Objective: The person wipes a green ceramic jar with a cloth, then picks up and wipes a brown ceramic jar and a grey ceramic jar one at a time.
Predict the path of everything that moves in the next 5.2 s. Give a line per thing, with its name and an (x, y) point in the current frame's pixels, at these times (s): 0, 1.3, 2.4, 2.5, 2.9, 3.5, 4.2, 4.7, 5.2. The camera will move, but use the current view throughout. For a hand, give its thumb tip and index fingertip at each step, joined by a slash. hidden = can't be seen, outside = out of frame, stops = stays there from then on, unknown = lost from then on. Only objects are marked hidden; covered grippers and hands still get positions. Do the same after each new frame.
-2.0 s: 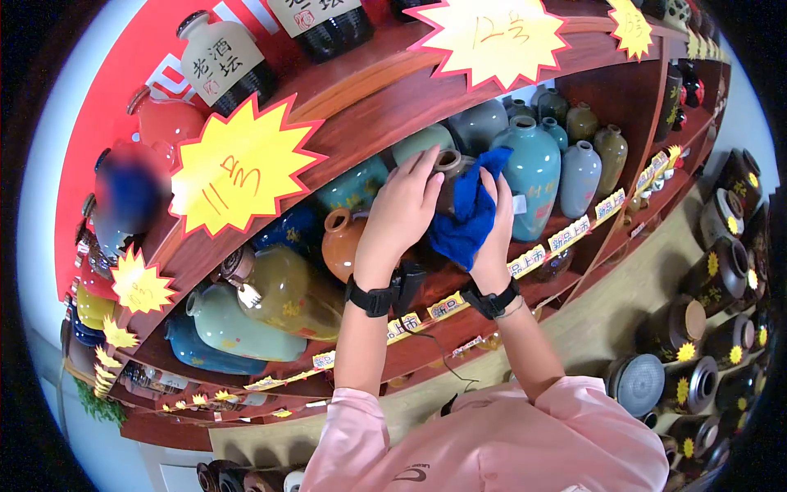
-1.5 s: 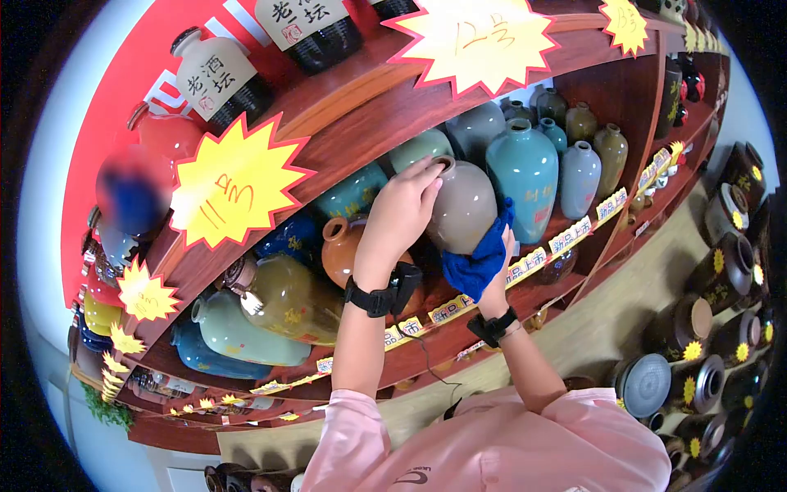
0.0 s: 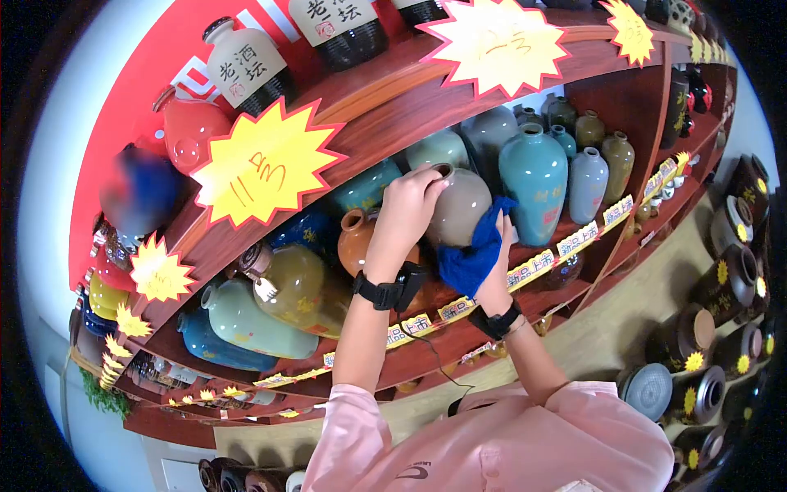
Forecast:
blue cloth: (475, 256) (468, 238) (485, 278) (485, 278) (487, 278) (488, 242) (478, 209) (494, 271) (496, 271)
left hand: (442, 181)/(437, 175) (435, 178)/(436, 174) (484, 202)/(443, 170) (487, 211)/(444, 169) (484, 221)/(445, 171) (473, 224)/(446, 168) (460, 203)/(443, 170) (466, 203)/(446, 167) (486, 210)/(443, 168)
right hand: (449, 243)/(487, 202) (431, 234)/(481, 188) (457, 265)/(482, 234) (457, 265)/(482, 234) (459, 269)/(483, 231) (456, 240)/(490, 183) (450, 211)/(463, 157) (464, 267)/(477, 221) (467, 271)/(478, 228)

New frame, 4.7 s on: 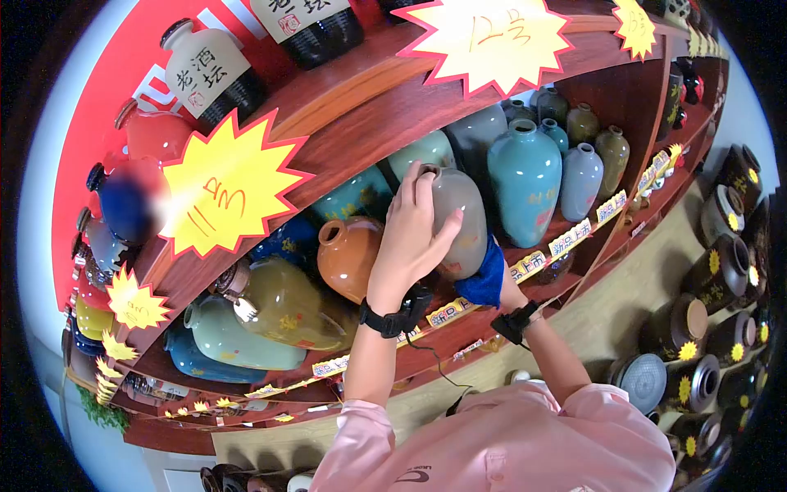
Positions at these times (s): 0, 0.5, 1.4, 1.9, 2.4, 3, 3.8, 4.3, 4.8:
blue cloth: (484, 278) (486, 277) (491, 278) (479, 280) (452, 216) (451, 237) (487, 278) stops
grey ceramic jar: (456, 221) (457, 222) (462, 219) (456, 219) (446, 226) (439, 223) (456, 220) stops
left hand: (453, 211)/(430, 171) (475, 216)/(427, 172) (473, 232)/(435, 167) (471, 229)/(425, 162) (421, 190)/(428, 166) (437, 195)/(425, 167) (472, 213)/(422, 164) (471, 230)/(418, 169) (473, 235)/(430, 166)
right hand: (453, 275)/(465, 225) (456, 278)/(466, 231) (462, 269)/(470, 231) (451, 266)/(462, 226) (435, 214)/(450, 153) (436, 230)/(450, 172) (457, 277)/(469, 234) stops

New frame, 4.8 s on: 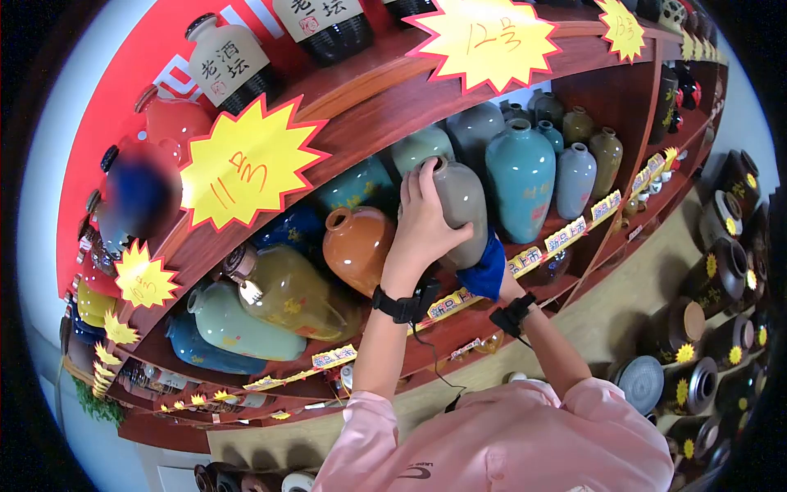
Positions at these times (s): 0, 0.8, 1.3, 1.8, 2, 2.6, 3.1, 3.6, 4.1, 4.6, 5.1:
blue cloth: (486, 269) (467, 211) (461, 202) (479, 215) (483, 257) (486, 269) (493, 267) (485, 269) (475, 225) (469, 196) (466, 215)
grey ceramic jar: (457, 213) (443, 212) (443, 208) (449, 202) (453, 207) (457, 211) (458, 211) (456, 208) (445, 207) (448, 216) (444, 200)
left hand: (471, 225)/(432, 159) (449, 193)/(430, 166) (440, 187)/(431, 169) (448, 188)/(431, 168) (456, 191)/(431, 167) (471, 211)/(425, 165) (471, 222)/(432, 164) (475, 218)/(433, 165) (452, 200)/(432, 168) (432, 195)/(434, 171) (438, 196)/(433, 169)
right hand: (457, 266)/(468, 227) (442, 211)/(455, 161) (440, 198)/(442, 159) (451, 204)/(464, 169) (455, 257)/(468, 209) (455, 275)/(467, 227) (466, 268)/(469, 229) (454, 269)/(464, 228) (441, 218)/(453, 169) (444, 187)/(442, 162) (444, 210)/(450, 163)

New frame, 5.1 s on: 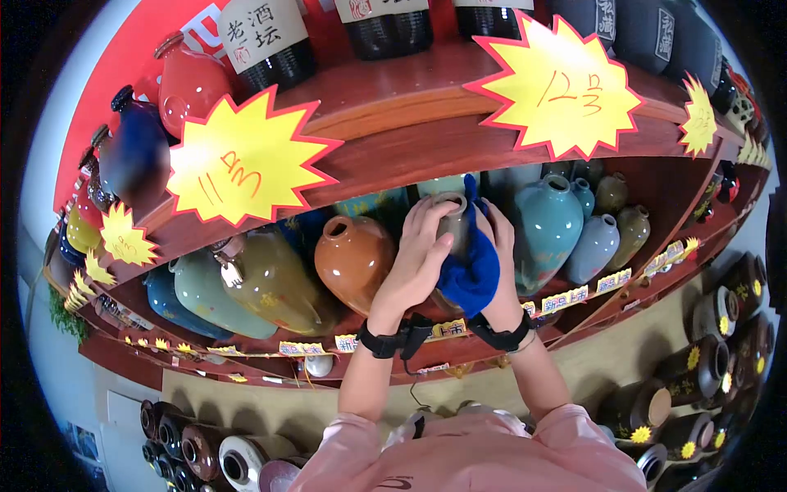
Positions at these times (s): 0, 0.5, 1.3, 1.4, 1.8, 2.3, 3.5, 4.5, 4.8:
blue cloth: (473, 266) (475, 314) (477, 320) (480, 320) (480, 268) (485, 266) (478, 320) (487, 269) (479, 255)
grey ceramic jar: (455, 244) (463, 250) (459, 252) (459, 255) (452, 268) (454, 262) (459, 256) (458, 243) (460, 251)
left hand: (450, 238)/(454, 206) (476, 264)/(456, 205) (475, 265)/(432, 205) (474, 271)/(435, 204) (455, 231)/(436, 207) (462, 234)/(434, 207) (473, 224)/(441, 205) (457, 219)/(444, 196) (426, 202)/(445, 199)
right hand: (452, 252)/(474, 205) (449, 299)/(468, 264) (453, 307)/(465, 276) (454, 308)/(470, 270) (453, 262)/(469, 207) (452, 258)/(473, 205) (455, 307)/(465, 272) (459, 269)/(495, 209) (455, 250)/(475, 191)

